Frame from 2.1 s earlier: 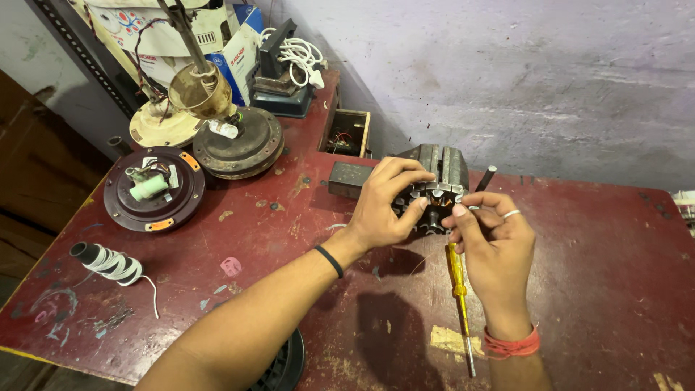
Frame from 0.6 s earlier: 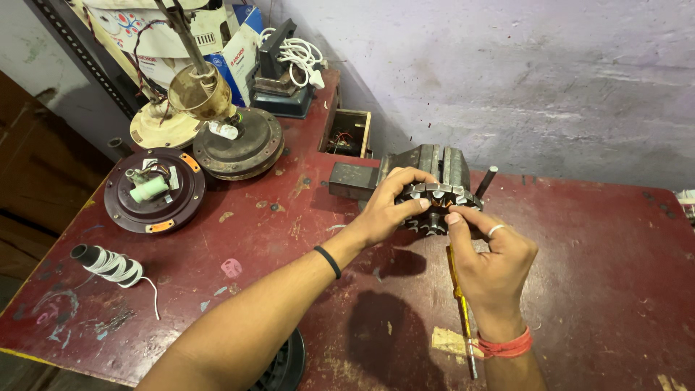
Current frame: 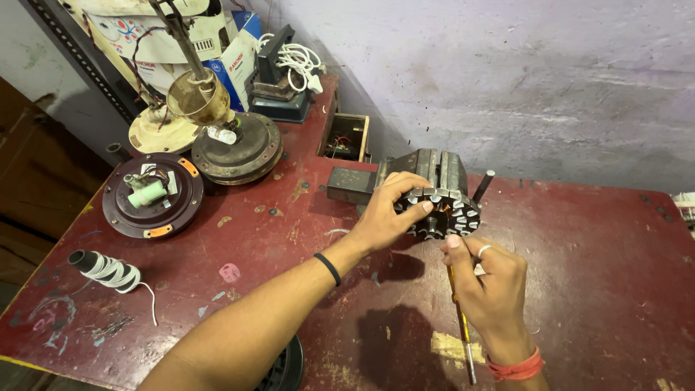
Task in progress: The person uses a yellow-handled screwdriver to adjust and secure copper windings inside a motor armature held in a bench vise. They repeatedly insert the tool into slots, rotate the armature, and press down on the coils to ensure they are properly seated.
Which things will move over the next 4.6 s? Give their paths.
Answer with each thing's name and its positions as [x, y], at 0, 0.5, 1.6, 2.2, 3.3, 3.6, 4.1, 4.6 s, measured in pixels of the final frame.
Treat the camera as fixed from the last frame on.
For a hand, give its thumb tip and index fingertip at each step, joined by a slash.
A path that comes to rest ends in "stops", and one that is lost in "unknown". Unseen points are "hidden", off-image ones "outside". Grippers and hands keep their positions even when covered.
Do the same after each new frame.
yellow-handled screwdriver: [459, 310] [459, 310] [511, 265] [516, 186] [497, 149] [520, 178] [490, 272] [457, 308]
thin copper wire: [446, 230] [444, 252] hidden hidden hidden hidden hidden hidden
left hand: [429, 207]/[428, 192] [429, 209]/[428, 192] [421, 212]/[432, 182] [422, 213]/[434, 178] [422, 213]/[434, 180] [431, 207]/[429, 182] [434, 212]/[428, 189] [436, 212]/[430, 191]
right hand: [454, 238]/[449, 245] [448, 278]/[446, 298] [508, 294]/[502, 289] [463, 197]/[477, 189] [472, 171]/[477, 162] [482, 197]/[491, 185] [478, 298]/[485, 300] [459, 311]/[472, 315]

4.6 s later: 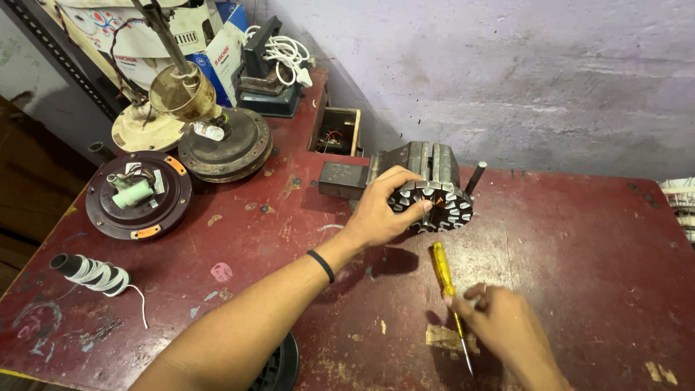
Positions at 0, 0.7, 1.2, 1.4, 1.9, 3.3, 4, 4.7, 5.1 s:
thin copper wire: hidden [432, 222] [419, 264] [418, 264] [418, 267] [424, 201] [452, 216] [423, 249] [450, 224]
left hand: [428, 205]/[421, 183] [421, 202]/[427, 163] [426, 205]/[425, 161] [428, 203]/[423, 162] [429, 204]/[420, 169] [417, 201]/[416, 163] [417, 202]/[420, 167] [405, 228]/[440, 210] [438, 224]/[432, 214]
right hand: [453, 303]/[466, 306] [431, 232]/[430, 227] [408, 301]/[406, 301] [408, 304]/[405, 302] [409, 306]/[407, 305] [429, 201]/[445, 170] [476, 218]/[482, 211] [425, 275]/[424, 268] [463, 235]/[462, 226]

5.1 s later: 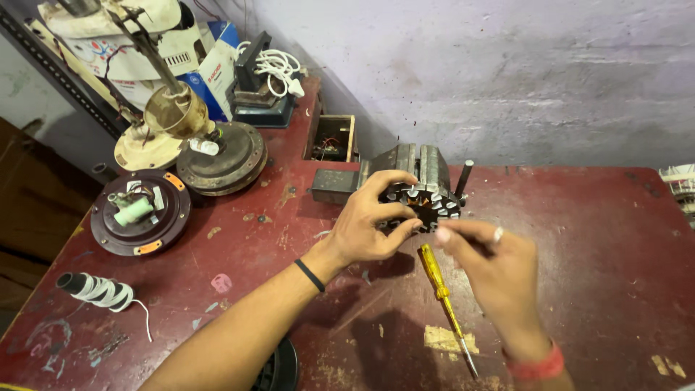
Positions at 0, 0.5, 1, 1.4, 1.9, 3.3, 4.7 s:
black plastic wire spool: [276, 369] [276, 369] [276, 369] [276, 369] [254, 335] [258, 356] [247, 364]
thin copper wire: [431, 226] [418, 217] [408, 287] [408, 290] hidden hidden [431, 227]
left hand: [417, 226]/[410, 217] [405, 209]/[410, 188] [393, 209]/[406, 185] [392, 265]/[378, 201] [269, 359]/[216, 275] [291, 354]/[220, 309] [410, 201]/[401, 189]
right hand: [444, 236]/[444, 227] [417, 231]/[426, 214] [397, 358]/[410, 309] [412, 355]/[398, 358] [425, 359]/[414, 369] [458, 390]/[442, 385] [471, 248]/[450, 250]

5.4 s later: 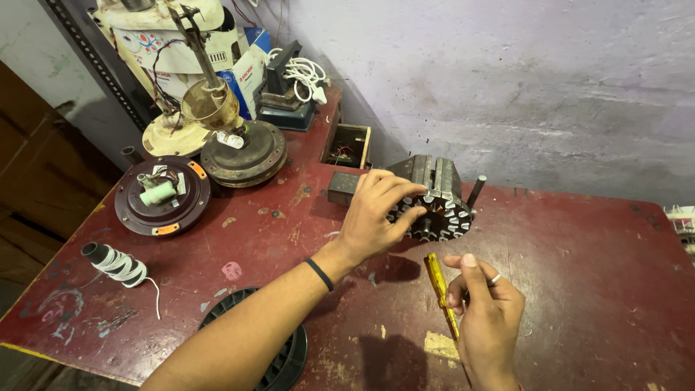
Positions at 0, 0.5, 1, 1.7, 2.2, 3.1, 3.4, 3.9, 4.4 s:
thin copper wire: [437, 239] [438, 239] [437, 246] [429, 256] [430, 257] [419, 255] [417, 257] [429, 238] [431, 216]
right hand: [468, 263]/[448, 263] [473, 264]/[454, 267] [469, 268]/[449, 274] [448, 280]/[430, 288] [438, 280]/[428, 295] [415, 286]/[412, 298] [412, 290]/[410, 305] [441, 254]/[432, 254] [431, 222]/[438, 214]

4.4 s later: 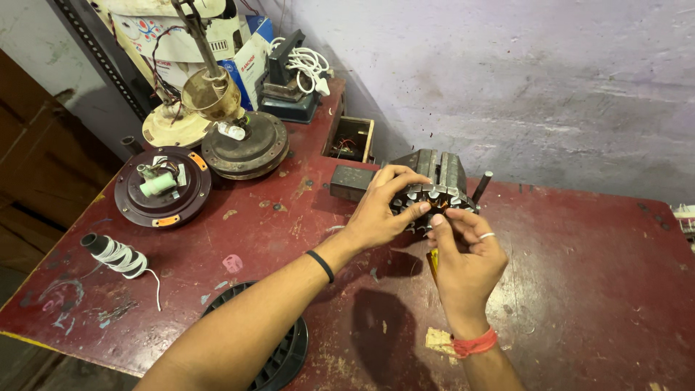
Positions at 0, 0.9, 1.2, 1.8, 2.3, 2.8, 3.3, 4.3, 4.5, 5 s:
thin copper wire: [439, 213] [437, 222] [430, 242] [428, 259] [425, 253] [424, 218] [419, 260] [441, 211] stops
left hand: [427, 206]/[427, 183] [424, 211]/[421, 189] [428, 210]/[425, 187] [432, 207]/[430, 170] [429, 208]/[423, 174] [405, 212]/[428, 189] [435, 231]/[431, 215] [429, 210]/[425, 189] [429, 209]/[420, 193] [430, 204]/[419, 184]
right hand: [439, 220]/[446, 211] [433, 247]/[437, 234] [428, 268]/[440, 257] [423, 294]/[437, 286] [425, 282]/[430, 277] [426, 229]/[427, 221] [414, 292]/[409, 287] [445, 215]/[455, 209] [446, 218]/[451, 213] [444, 218]/[446, 203]

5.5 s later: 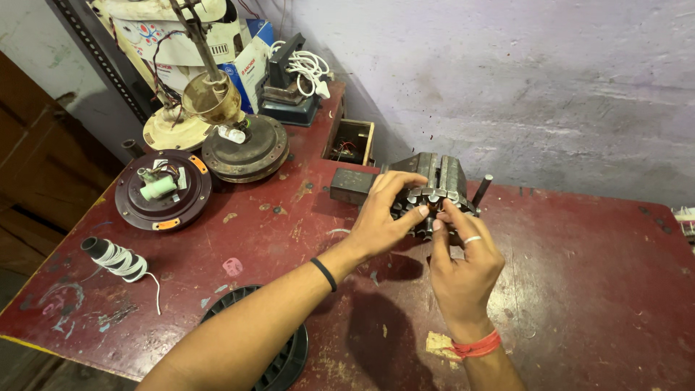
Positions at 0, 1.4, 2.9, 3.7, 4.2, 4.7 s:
left hand: [424, 209]/[421, 186] [430, 206]/[406, 200] [423, 206]/[423, 186] [426, 214]/[428, 187] [437, 223]/[417, 224] [449, 238]/[419, 242]
right hand: [437, 222]/[445, 197] [437, 219]/[449, 200] [441, 220]/[443, 200] [439, 220]/[440, 207] [449, 202]/[449, 192] [430, 180]/[434, 195]

